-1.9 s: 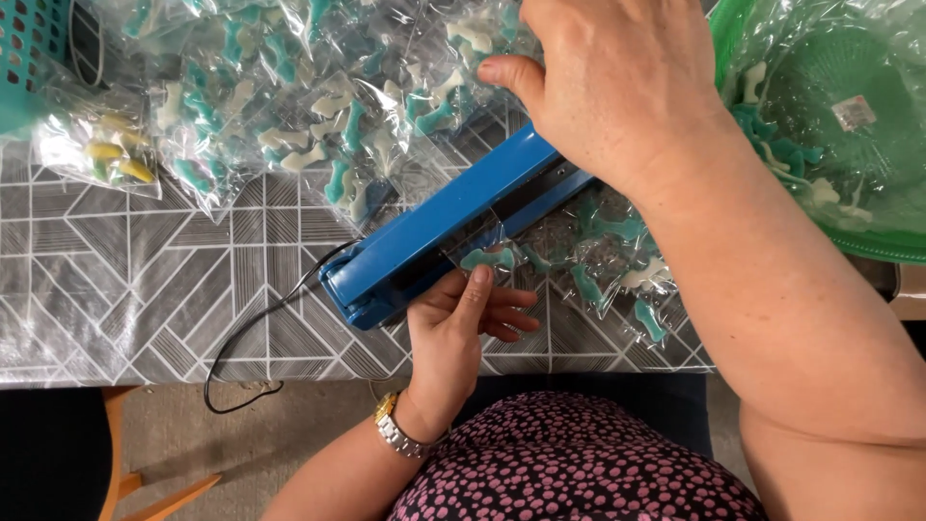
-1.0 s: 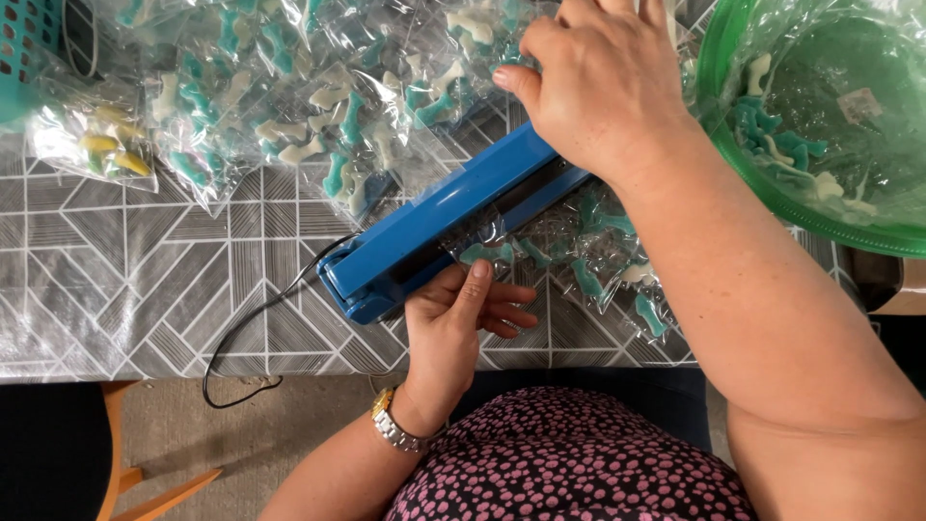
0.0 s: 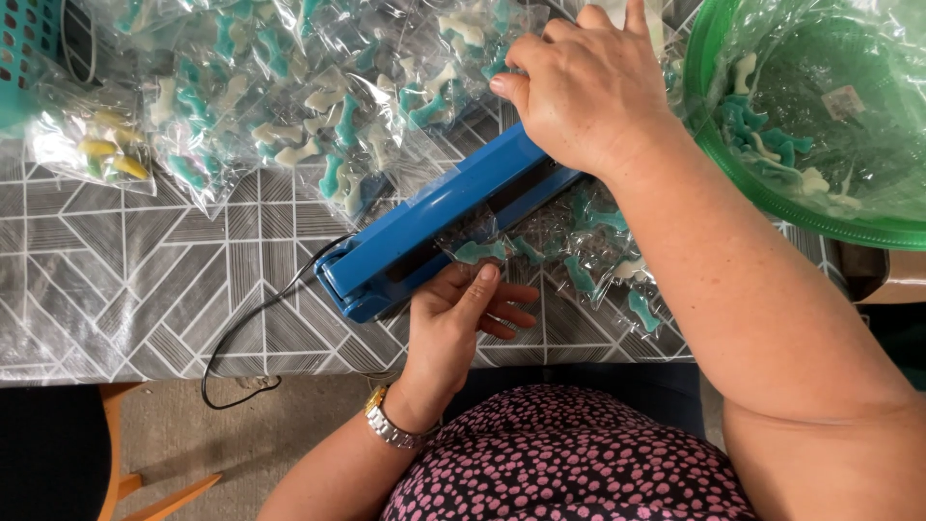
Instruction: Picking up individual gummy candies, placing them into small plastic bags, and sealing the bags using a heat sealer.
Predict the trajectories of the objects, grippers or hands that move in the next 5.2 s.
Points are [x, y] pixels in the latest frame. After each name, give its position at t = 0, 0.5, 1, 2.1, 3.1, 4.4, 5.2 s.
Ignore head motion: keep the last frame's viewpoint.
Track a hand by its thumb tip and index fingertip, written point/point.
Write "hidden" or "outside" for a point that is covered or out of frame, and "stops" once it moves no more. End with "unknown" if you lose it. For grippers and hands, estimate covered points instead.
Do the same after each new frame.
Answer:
left hand: [492, 266]/[504, 277] [494, 266]/[506, 284] [493, 265]/[506, 277] [499, 272]/[511, 275] [500, 281]/[510, 275] [496, 295]/[507, 278] [477, 277]/[481, 263]

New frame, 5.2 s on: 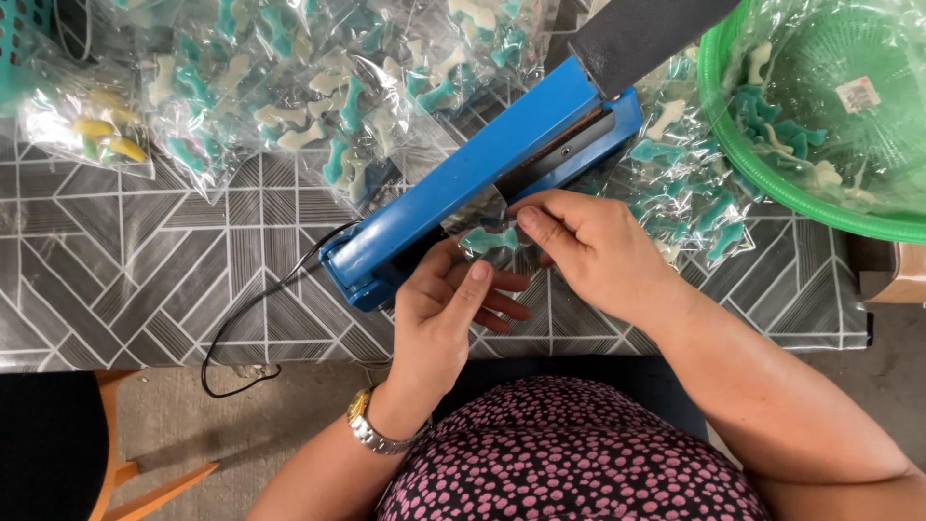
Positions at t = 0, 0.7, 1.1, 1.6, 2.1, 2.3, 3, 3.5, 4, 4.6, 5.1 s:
clear plastic bag with a teal gummy at its end: [480, 223] [472, 215] [479, 224] [473, 215] [489, 233] [493, 235] [563, 232] [557, 260] [543, 257] [545, 259] [553, 269]
teal gummy candy: hidden hidden hidden hidden hidden hidden hidden hidden hidden [866, 71] [587, 232]
left hand: [485, 265]/[487, 251] [472, 244]/[477, 204] [483, 261]/[481, 218] [478, 246]/[474, 202] [501, 273]/[502, 230] [510, 290]/[509, 247] [535, 289]/[548, 248] [550, 274]/[549, 282] [529, 258]/[535, 254] [520, 253]/[535, 268] [542, 270]/[554, 265]
right hand: [523, 218]/[513, 222] [489, 199]/[477, 210] [494, 209]/[487, 222] [487, 196]/[486, 215] [510, 209]/[497, 208] [516, 218]/[513, 218] [589, 247]/[586, 224] [623, 215]/[643, 220] [793, 136]/[780, 115] [834, 79]/[869, 49] [586, 241]/[602, 201]

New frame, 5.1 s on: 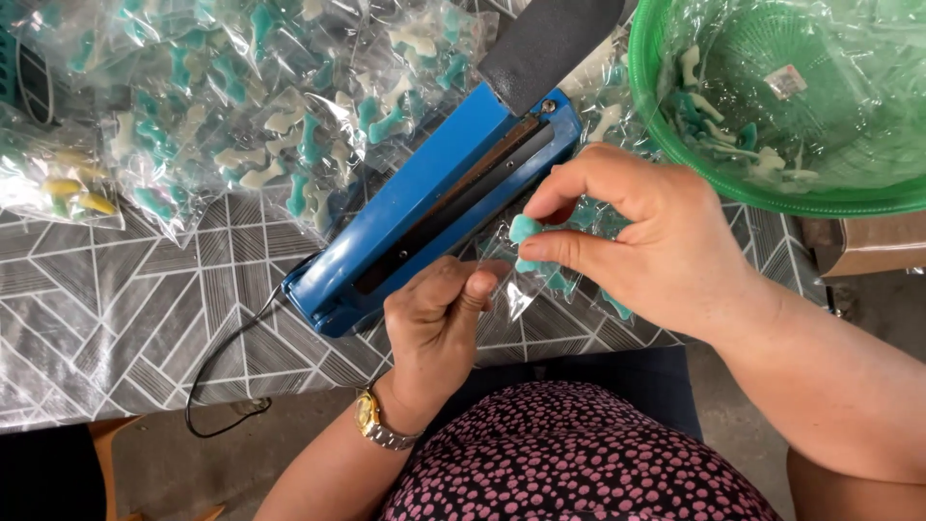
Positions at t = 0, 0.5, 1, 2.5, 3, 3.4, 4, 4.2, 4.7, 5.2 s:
clear plastic bag with a teal gummy at its end: [502, 279] [490, 268] [504, 269] [523, 232] [509, 246] [485, 255] [483, 266] [486, 248] [493, 285] [499, 234]
teal gummy candy: [525, 242] [488, 262] [520, 287] [520, 280] [511, 285] hidden hidden hidden hidden [515, 271]
left hand: [490, 282]/[505, 275] [500, 295]/[494, 259] [529, 312]/[492, 236] [512, 303]/[517, 305] [497, 302]/[490, 262] [505, 277]/[499, 272] [499, 288]/[480, 257] [504, 296]/[467, 244] [512, 309]/[482, 252] [538, 309]/[531, 277]
right hand: [527, 250]/[535, 212] [501, 289]/[495, 259] [518, 274]/[506, 261] [519, 268]/[508, 252] [506, 273]/[505, 269] [489, 266]/[501, 269] [498, 277]/[500, 278] [500, 265]/[504, 274] [510, 271]/[513, 281] [509, 217]/[511, 219]

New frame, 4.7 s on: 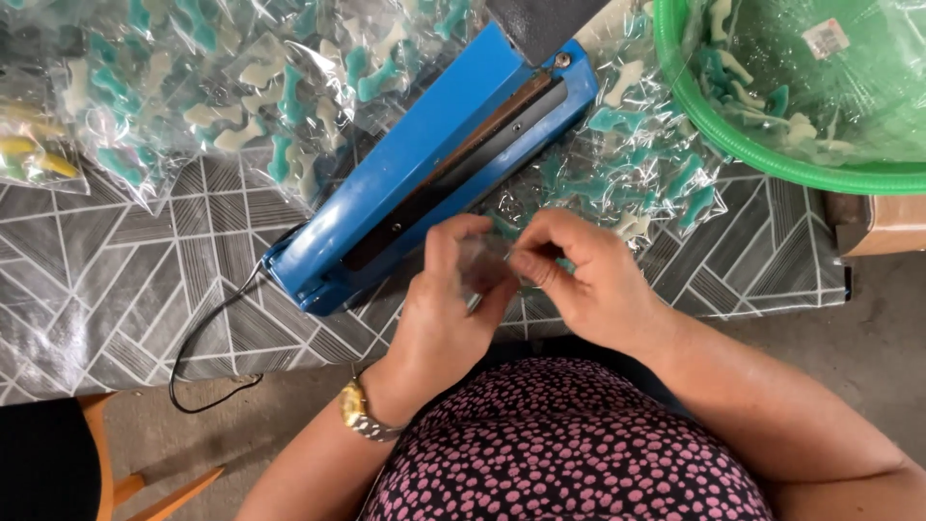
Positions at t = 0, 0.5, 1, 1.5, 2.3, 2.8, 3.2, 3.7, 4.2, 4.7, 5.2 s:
blue heat sealer with black handle: [438, 140] [438, 140] [438, 140] [438, 140] [438, 140] [437, 152] [436, 159] [435, 166] stops
clear plastic bag with a teal gummy at its end: [495, 262] [502, 207] [437, 217] [436, 216] [443, 215] [433, 217] stops
teal gummy candy: hidden [519, 247] [431, 215] [426, 215] [440, 208] [429, 211] stops
left hand: [514, 288]/[483, 226] [543, 290]/[536, 254] [440, 242]/[465, 263] [436, 236]/[451, 277] [434, 238]/[478, 230] [422, 243]/[461, 219] [424, 243]/[460, 221] [423, 242]/[466, 239] [445, 243]/[467, 220] stops
right hand: [513, 248]/[516, 258] [513, 188]/[516, 190] [450, 258]/[425, 189] [466, 276]/[402, 197] [457, 222]/[458, 190] unknown

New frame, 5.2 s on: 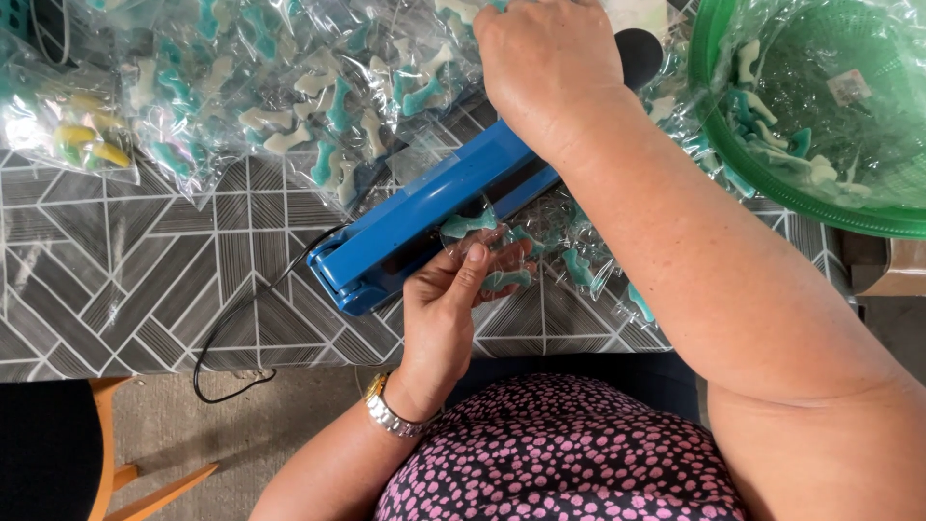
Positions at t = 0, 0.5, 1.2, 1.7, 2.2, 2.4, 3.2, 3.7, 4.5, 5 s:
blue heat sealer with black handle: [463, 182] [464, 183] [461, 179] [479, 171] [479, 163] stops
teal gummy candy: [469, 223] [468, 224] [470, 222] [469, 222] [467, 223] [455, 223] [467, 222] [467, 222] [459, 233] [488, 244]
left hand: [479, 249]/[502, 230] [481, 249]/[502, 233] [489, 252]/[506, 232] [484, 255]/[494, 237] [482, 258]/[495, 233] [481, 263]/[500, 250] [484, 262]/[487, 226] [484, 263]/[488, 229] [483, 267]/[491, 248] [490, 273]/[509, 250]
right hand: [514, 53]/[500, 50] [510, 52]/[500, 47] [512, 49]/[500, 42] [491, 9]/[509, 31] [535, 216]/[484, 178] [500, 249]/[476, 217] [540, 206]/[518, 187] [485, 187]/[508, 185] [460, 232]/[474, 205] [536, 213]/[522, 198]

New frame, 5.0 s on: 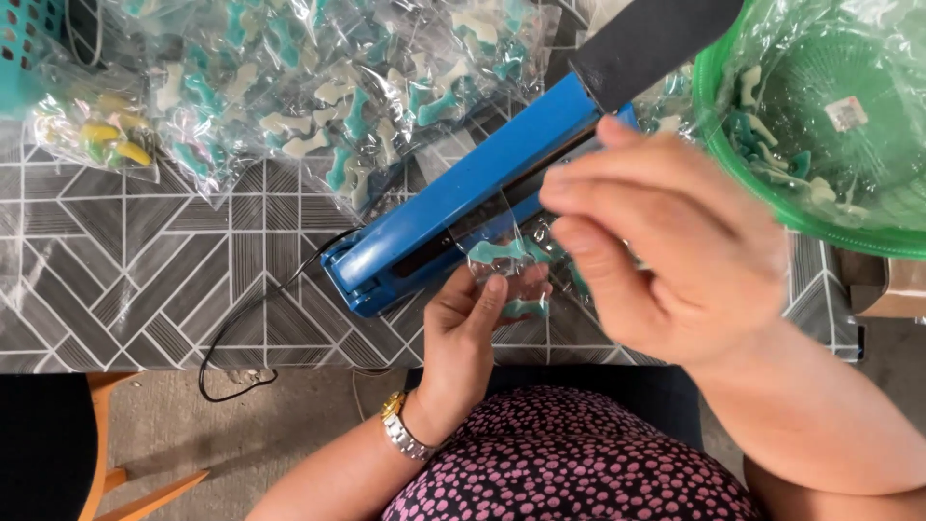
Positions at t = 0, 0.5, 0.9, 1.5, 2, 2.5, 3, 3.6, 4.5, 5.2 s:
blue heat sealer with black handle: [493, 172] [482, 182] [480, 192] [479, 189] [478, 191] [474, 195] [474, 194] stops
left hand: [500, 279]/[518, 259] [495, 284]/[506, 283] [495, 283]/[506, 284] [495, 283]/[505, 265] [495, 279]/[507, 272] [497, 280]/[511, 270] [505, 275]/[528, 268] [507, 274]/[526, 265] [509, 276]/[528, 272] [512, 285]/[516, 255]
right hand: [554, 218]/[539, 204] [473, 47]/[518, 27] [487, 59]/[521, 63] [488, 58]/[518, 59] [487, 62]/[517, 63] [490, 75]/[517, 78] [494, 78]/[507, 65] [497, 81]/[506, 64] [494, 86]/[501, 72] [492, 64]/[502, 60]

